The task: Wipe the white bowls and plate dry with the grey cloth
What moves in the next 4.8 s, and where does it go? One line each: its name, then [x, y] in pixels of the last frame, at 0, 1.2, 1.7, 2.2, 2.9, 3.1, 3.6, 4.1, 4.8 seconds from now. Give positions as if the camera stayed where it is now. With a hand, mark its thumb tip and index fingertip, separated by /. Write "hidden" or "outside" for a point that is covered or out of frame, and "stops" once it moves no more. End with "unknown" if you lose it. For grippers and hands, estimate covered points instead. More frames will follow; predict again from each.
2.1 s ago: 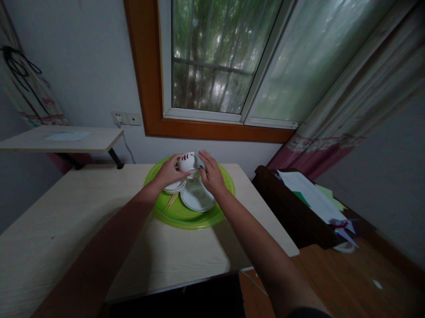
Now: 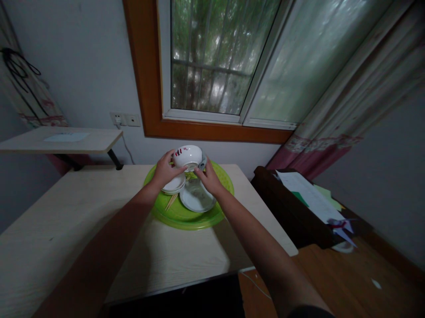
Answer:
grey cloth: [203, 166] [203, 169] [207, 165] [202, 164] [199, 169] [199, 167] [194, 165] [196, 174] [194, 176]
left hand: [187, 168]/[177, 151] [187, 169]/[177, 156] [188, 171]/[181, 155] [187, 171]/[181, 158] [179, 161]/[171, 151] [178, 160]/[171, 152] [175, 159]/[170, 153] [181, 164]/[175, 156] [183, 166]/[177, 157]
right hand: [195, 169]/[200, 153] [193, 170]/[198, 156] [197, 167]/[205, 152] [197, 168]/[199, 153] [202, 171]/[197, 157] [198, 169]/[196, 156] [193, 173]/[191, 157] [193, 172]/[187, 160] [194, 171]/[192, 170]

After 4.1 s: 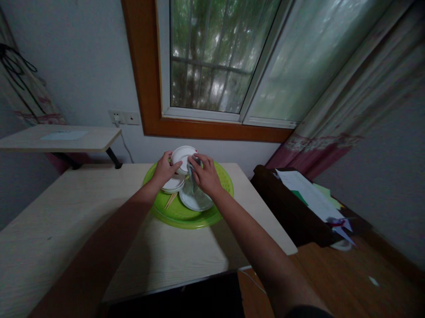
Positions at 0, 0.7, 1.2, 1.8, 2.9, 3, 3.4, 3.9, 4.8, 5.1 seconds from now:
grey cloth: [195, 173] [194, 175] [190, 163] [187, 164] [190, 168] [189, 169] [188, 164] [191, 165] [200, 166] [195, 161]
left hand: [180, 162]/[174, 154] [182, 165]/[177, 156] [179, 161]/[174, 155] [179, 162]/[174, 155] [178, 161]/[173, 154] [177, 161]/[172, 153] [180, 161]/[176, 155] [181, 163]/[176, 154] [182, 165]/[177, 153] [186, 171]/[183, 156]
right hand: [193, 171]/[187, 159] [193, 170]/[192, 168] [188, 174]/[184, 162] [187, 176]/[182, 168] [189, 173]/[187, 165] [188, 176]/[185, 169] [188, 175]/[184, 160] [190, 174]/[187, 157] [198, 166]/[198, 153] [189, 174]/[186, 157]

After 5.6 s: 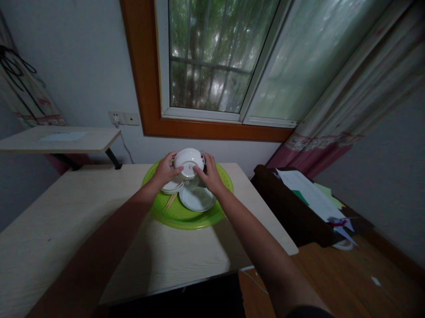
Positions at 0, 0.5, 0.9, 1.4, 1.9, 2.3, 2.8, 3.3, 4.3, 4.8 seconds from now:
grey cloth: [201, 172] [206, 169] [203, 167] [194, 160] [200, 163] [194, 160] [199, 171] [192, 157] [191, 164] [196, 159]
right hand: [195, 167]/[201, 152] [197, 167]/[205, 150] [191, 174]/[196, 154] [193, 176]/[188, 157] [194, 171]/[198, 152] [190, 175]/[187, 157] [203, 162]/[199, 154] [190, 176]/[180, 164] [194, 174]/[186, 159] [189, 177]/[181, 164]

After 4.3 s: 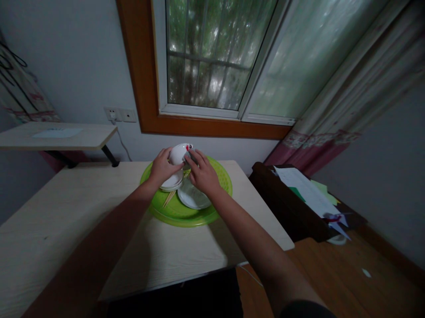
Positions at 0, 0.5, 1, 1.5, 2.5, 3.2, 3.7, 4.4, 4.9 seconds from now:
white bowl with red pattern: [180, 155] [180, 157] [188, 155] [189, 157] [184, 161] [189, 156] [189, 158] [185, 159] [183, 162]
grey cloth: [189, 161] [194, 156] [204, 163] [204, 160] [194, 156] [205, 162] [202, 160] [193, 158] [195, 153]
left hand: [182, 164]/[176, 150] [181, 168]/[180, 153] [185, 166]/[177, 151] [186, 168]/[180, 151] [183, 171]/[184, 154] [184, 167]/[178, 152] [184, 170]/[179, 154] [184, 170]/[179, 157] [185, 173]/[185, 160]
right hand: [192, 171]/[184, 156] [187, 174]/[178, 161] [193, 164]/[202, 148] [193, 165]/[202, 148] [187, 171]/[183, 155] [192, 165]/[204, 149] [192, 166]/[199, 148] [192, 166]/[190, 150] [188, 170]/[184, 155]

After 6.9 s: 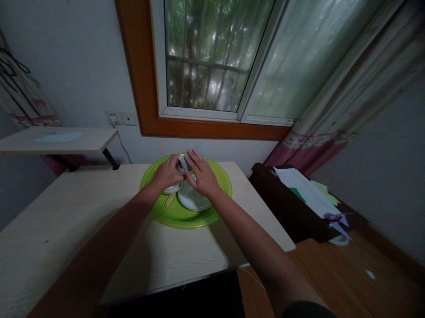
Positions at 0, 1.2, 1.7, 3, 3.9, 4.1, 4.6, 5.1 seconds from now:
white bowl with red pattern: [183, 163] [189, 160] [180, 160] [180, 151] [189, 162] [188, 162] [185, 163] [182, 154]
grey cloth: [194, 155] [201, 160] [193, 155] [196, 161] [202, 161] [200, 162] [194, 160] [196, 159]
left hand: [183, 174]/[182, 160] [184, 171]/[181, 155] [182, 173]/[181, 157] [178, 161]/[168, 150] [185, 171]/[181, 153] [185, 172]/[181, 155] [184, 171]/[179, 156] [179, 163]/[170, 150]
right hand: [186, 174]/[183, 156] [193, 167]/[201, 148] [185, 176]/[178, 161] [192, 167]/[195, 152] [194, 167]/[200, 149] [195, 167]/[199, 150] [194, 167]/[190, 153] [195, 165]/[195, 151]

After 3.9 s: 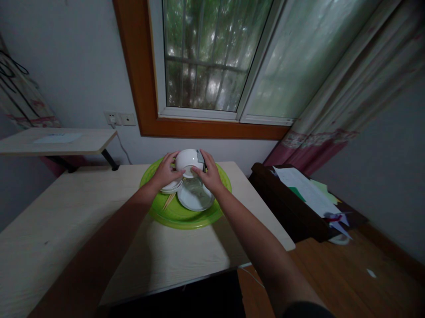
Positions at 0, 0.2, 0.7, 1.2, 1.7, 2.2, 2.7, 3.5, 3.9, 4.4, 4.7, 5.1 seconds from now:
white bowl with red pattern: [188, 163] [187, 162] [184, 163] [181, 155] [187, 163] [181, 156] [185, 157] [185, 161] [181, 163] [180, 153] [180, 154] [187, 161]
grey cloth: [201, 161] [199, 162] [192, 161] [195, 159] [199, 159] [188, 160] [198, 174] [196, 161] [191, 160] [193, 159] [191, 156] [201, 159]
left hand: [184, 171]/[180, 153] [184, 172]/[180, 155] [183, 171]/[178, 157] [178, 163]/[169, 150] [186, 173]/[182, 156] [181, 166]/[173, 151] [181, 166]/[173, 150] [185, 171]/[180, 154] [183, 174]/[186, 159] [180, 163]/[170, 150] [181, 165]/[174, 152] [186, 171]/[179, 156]
right hand: [193, 167]/[199, 149] [194, 167]/[197, 150] [193, 167]/[189, 153] [194, 165]/[194, 151] [198, 163]/[198, 150] [190, 170]/[186, 154] [191, 167]/[199, 150] [191, 170]/[196, 150] [186, 175]/[182, 158] [194, 166]/[192, 151] [187, 174]/[182, 157] [193, 166]/[199, 149]

